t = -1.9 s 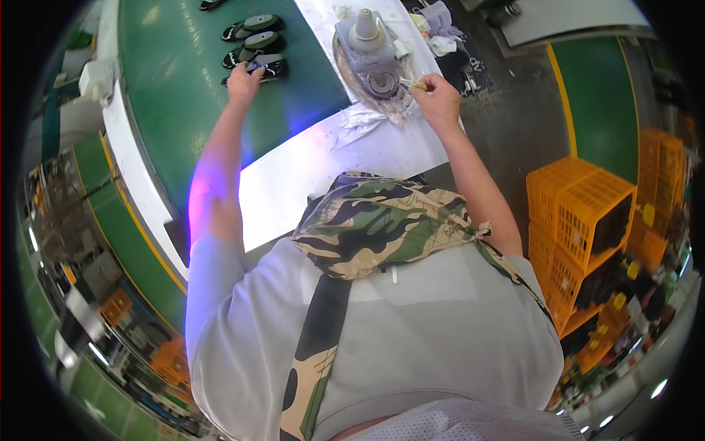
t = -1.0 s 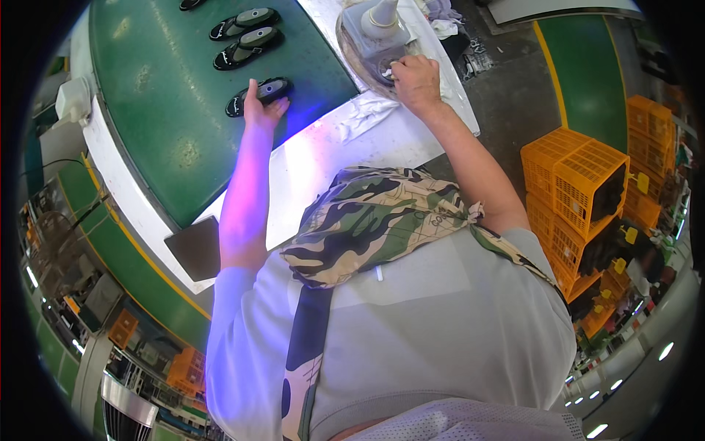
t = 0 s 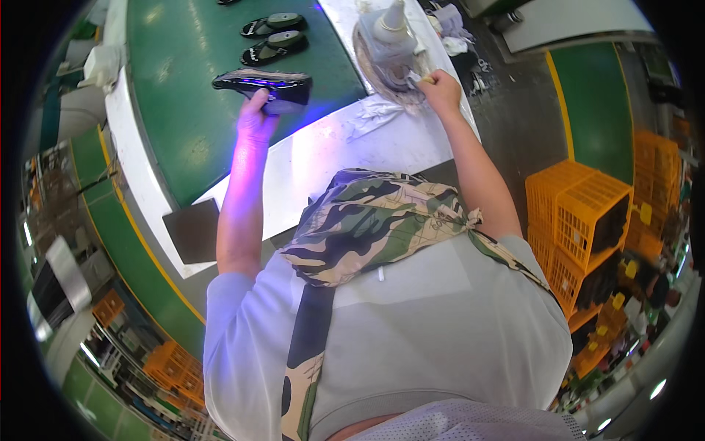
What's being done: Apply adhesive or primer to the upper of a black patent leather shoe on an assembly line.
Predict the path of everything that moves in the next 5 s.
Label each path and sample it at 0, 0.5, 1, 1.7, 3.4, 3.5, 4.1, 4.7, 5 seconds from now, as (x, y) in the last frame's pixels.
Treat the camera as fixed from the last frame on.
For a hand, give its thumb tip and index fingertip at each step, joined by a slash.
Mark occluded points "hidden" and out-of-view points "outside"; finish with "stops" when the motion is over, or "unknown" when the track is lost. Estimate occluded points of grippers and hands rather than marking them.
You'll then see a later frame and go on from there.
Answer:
small wooden-handled applicator brush: (420, 79) (399, 74) (281, 83) (286, 130) (269, 242) (269, 250) (276, 297) (284, 207) (308, 151)
black patent leather shoe: (264, 87) (264, 140) (282, 189) (281, 187) (267, 280) (267, 285) (275, 352) (385, 427) hidden
left hand: (263, 92)/(264, 76) (286, 118)/(259, 103) (272, 160)/(255, 156) (279, 172)/(259, 155) (257, 293)/(253, 275) (260, 298)/(255, 281) (292, 360)/(277, 370) (371, 433)/(370, 438) (254, 297)/(254, 294)
right hand: (420, 83)/(426, 81) (399, 82)/(405, 80) (287, 92)/(292, 76) (292, 136)/(292, 120) (275, 242)/(269, 232) (273, 249)/(267, 240) (270, 298)/(267, 293) (279, 204)/(280, 198) (307, 143)/(312, 136)

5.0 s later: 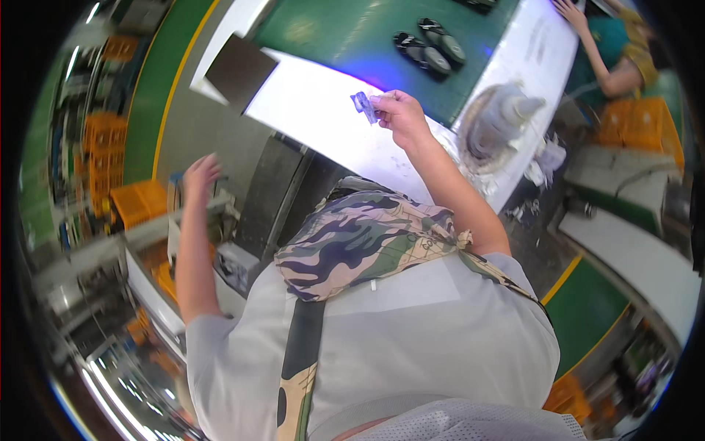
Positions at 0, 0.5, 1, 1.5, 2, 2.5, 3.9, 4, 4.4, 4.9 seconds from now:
small wooden-handled applicator brush: (368, 105) (483, 169) (474, 143) (385, 19) (352, 32) (373, 20) (320, 98) (308, 102) (245, 126) (304, 111)
black patent leather shoe: (422, 54) (411, 53) (376, 2) (268, 52) (274, 66) (320, 79) (205, 144) (189, 152) (141, 216) (109, 325)
left hand: (211, 156)/(213, 154) (427, 46)/(418, 58) (375, 23)/(400, 20) (323, 58)/(321, 31) (321, 67)/(320, 38) (328, 114)/(340, 86) (257, 132)/(257, 110) (252, 137)/(246, 115) (219, 169)/(193, 158) (99, 321)/(103, 323)
right hand: (374, 99)/(382, 100) (487, 166)/(491, 169) (479, 141)/(480, 145) (380, 25)/(392, 20) (351, 39)/(363, 34) (374, 27)/(386, 22) (318, 103)/(325, 94) (306, 104)/(312, 96) (241, 126)/(245, 118) (305, 107)/(309, 102)

